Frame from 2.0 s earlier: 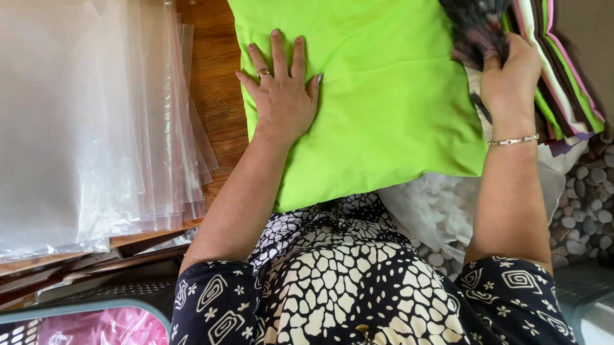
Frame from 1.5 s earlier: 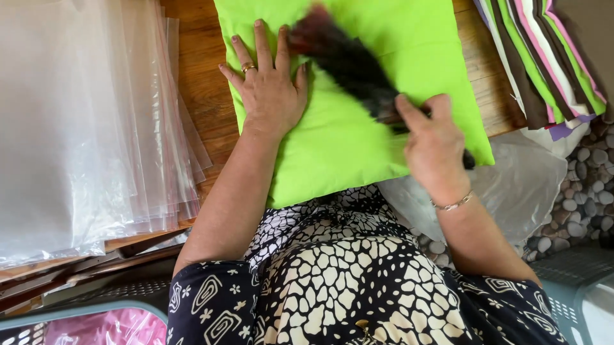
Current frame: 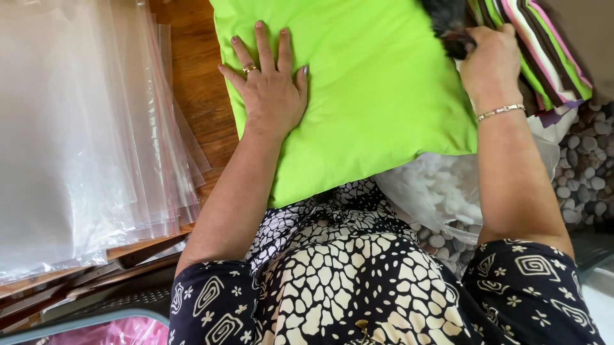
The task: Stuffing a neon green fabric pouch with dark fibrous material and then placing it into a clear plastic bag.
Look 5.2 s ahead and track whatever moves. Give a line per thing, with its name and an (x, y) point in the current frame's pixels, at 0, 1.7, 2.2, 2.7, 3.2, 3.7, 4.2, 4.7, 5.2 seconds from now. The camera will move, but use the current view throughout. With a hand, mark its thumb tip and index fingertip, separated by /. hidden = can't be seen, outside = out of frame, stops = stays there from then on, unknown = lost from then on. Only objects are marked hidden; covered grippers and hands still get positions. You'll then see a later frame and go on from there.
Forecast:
neon green stuffed cushion: (341, 72) (288, 38) (337, 64) (341, 68) (344, 72) (345, 68) (337, 97) (343, 104) (361, 94)
dark feather duster: (451, 27) (502, 56) (480, 39) (331, 125) (379, 24) (467, 11) (388, 139) (351, 147) (342, 59)
left hand: (306, 66)/(282, 28) (256, 48)/(268, 55) (327, 63)/(304, 28) (363, 127)/(344, 88) (361, 117)/(346, 76) (366, 126)/(344, 71) (263, 101)/(271, 89) (357, 132)/(331, 99) (369, 121)/(360, 72)

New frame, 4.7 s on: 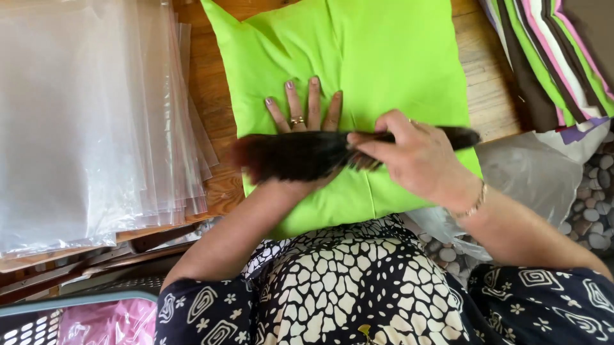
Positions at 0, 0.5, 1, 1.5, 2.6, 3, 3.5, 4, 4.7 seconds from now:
neon green stuffed cushion: (347, 107) (366, 98) (360, 94) (367, 102) (311, 71) (309, 76) (333, 108) (327, 111) (335, 108)
dark feather duster: (341, 151) (339, 72) (352, 75) (475, 44) (440, 17) (456, 20) (425, 94) (482, 44) (488, 55)
left hand: (360, 136)/(336, 102) (372, 125)/(366, 75) (327, 74)/(297, 44) (337, 127)/(334, 75) (352, 72)/(329, 35) (333, 57)/(322, 28) (289, 134)/(291, 123) (341, 112)/(336, 61) (370, 47)/(344, 4)
right hand: (385, 130)/(365, 121) (400, 67)/(370, 52) (410, 70)/(389, 58) (447, 81)/(466, 54) (458, 42)/(448, 25) (461, 32)/(464, 24) (440, 137)/(448, 113) (446, 61)/(471, 76) (413, 52)/(441, 59)

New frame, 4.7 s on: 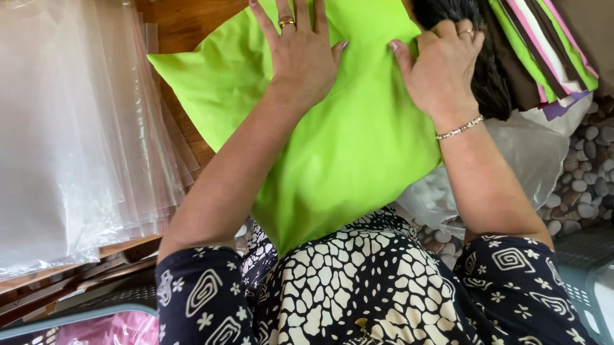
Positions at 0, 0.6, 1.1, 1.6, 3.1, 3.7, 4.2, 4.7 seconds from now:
dark feather duster: (475, 48) (475, 48) (475, 48) (475, 48) (475, 48) (475, 48) (475, 48) (455, 22)
left hand: (347, 41)/outside (330, 66)/(336, 53) (324, 58)/(335, 31) (334, 27)/(339, 23) (330, 11)/(332, 13) (354, 33)/outside (308, 74)/(259, 8) unknown
right hand: (392, 43)/(421, 48) (376, 46)/(389, 32) (361, 49)/(375, 22) (354, 38)/(362, 39) (359, 31)/(358, 16) outside (387, 86)/(396, 27) (451, 16)/(465, 3)

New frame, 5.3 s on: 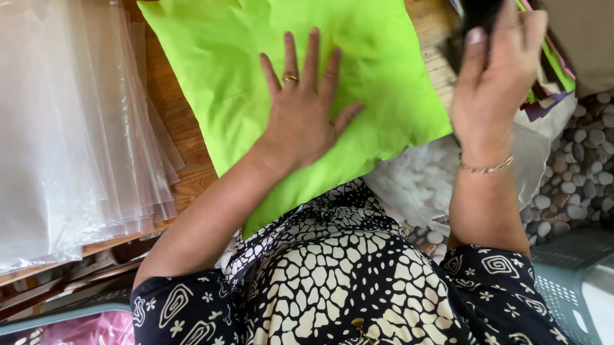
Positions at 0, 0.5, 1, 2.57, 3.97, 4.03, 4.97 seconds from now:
neon green stuffed cushion: (299, 86) (307, 73) (311, 84) (316, 91) (317, 80) (317, 84) (327, 85)
dark feather duster: (472, 29) (450, 34) (419, 108) (312, 68) outside (326, 12) (327, 101)
left hand: (362, 107)/(339, 51) (371, 160)/(374, 107) (275, 125)/(289, 125) (302, 77)/(292, 47) (309, 77)/(283, 33) (307, 77)/(282, 37) (301, 79)/(270, 34)
right hand: (474, 39)/outside (452, 30)/(454, 23) (425, 135)/(426, 123) (333, 83)/(326, 68) outside (317, 17)/(323, 29) (346, 111)/(353, 115)

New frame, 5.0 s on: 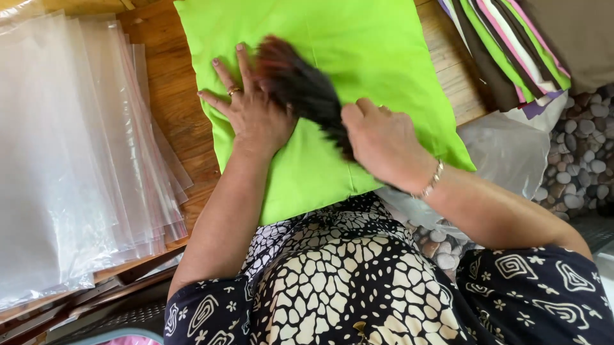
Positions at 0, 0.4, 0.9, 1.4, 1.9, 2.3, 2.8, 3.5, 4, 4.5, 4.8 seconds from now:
neon green stuffed cushion: (326, 96) (318, 93) (323, 87) (314, 88) (321, 101) (303, 110) (296, 101) (291, 100) (300, 96) (304, 99) (310, 97)
dark feather duster: (326, 110) (411, 65) (426, 43) (420, 70) (446, 88) (356, 166) (272, 126) (311, 52) (411, 40) (429, 70) (418, 69)
left hand: (301, 92)/(267, 49) (332, 97)/(320, 47) (327, 99)/(310, 57) (328, 102)/(310, 59) (330, 103)/(268, 67) (275, 83)/(299, 46) (326, 107)/(299, 66) (311, 108)/(251, 49) (295, 73)/(253, 50) (255, 72)/(227, 44) (276, 67)/(201, 37)
right hand: (348, 121)/(354, 124) (414, 36)/(427, 36) (436, 30)/(446, 15) (440, 82)/(437, 70) (416, 103)/(440, 84) (352, 191)/(363, 177) (302, 149)/(297, 131) (327, 53)/(323, 42) (418, 14)/(425, 14) (438, 74)/(441, 63) (417, 15)/(427, 17)

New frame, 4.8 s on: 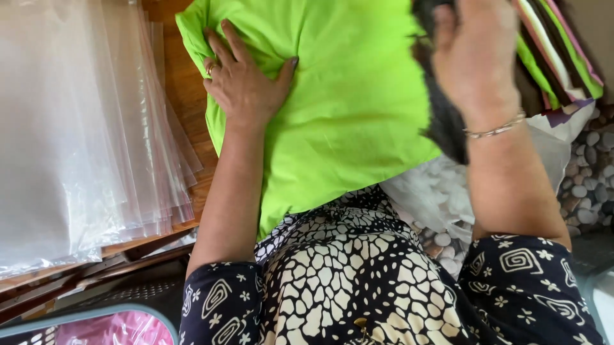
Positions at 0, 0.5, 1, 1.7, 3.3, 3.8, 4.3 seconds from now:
neon green stuffed cushion: (326, 91) (311, 94) (318, 94) (317, 93) (322, 108) (316, 106) (315, 90)
dark feather duster: (439, 67) (349, 48) (290, 118) (321, 126) (431, 156) (452, 140) (477, 128)
left hand: (293, 58)/(221, 23) (244, 71)/(213, 36) (248, 61)/(217, 36) (291, 69)/(220, 37) (326, 104)/(301, 27) (352, 107)/(287, 42) (350, 49)/(320, 4)
right hand: (443, 10)/(454, 13) (364, 30)/(355, 28) (322, 142)/(298, 112) (353, 147)/(333, 120) (426, 155)/(425, 139) (448, 145)/(454, 128) (475, 125)/(482, 110)

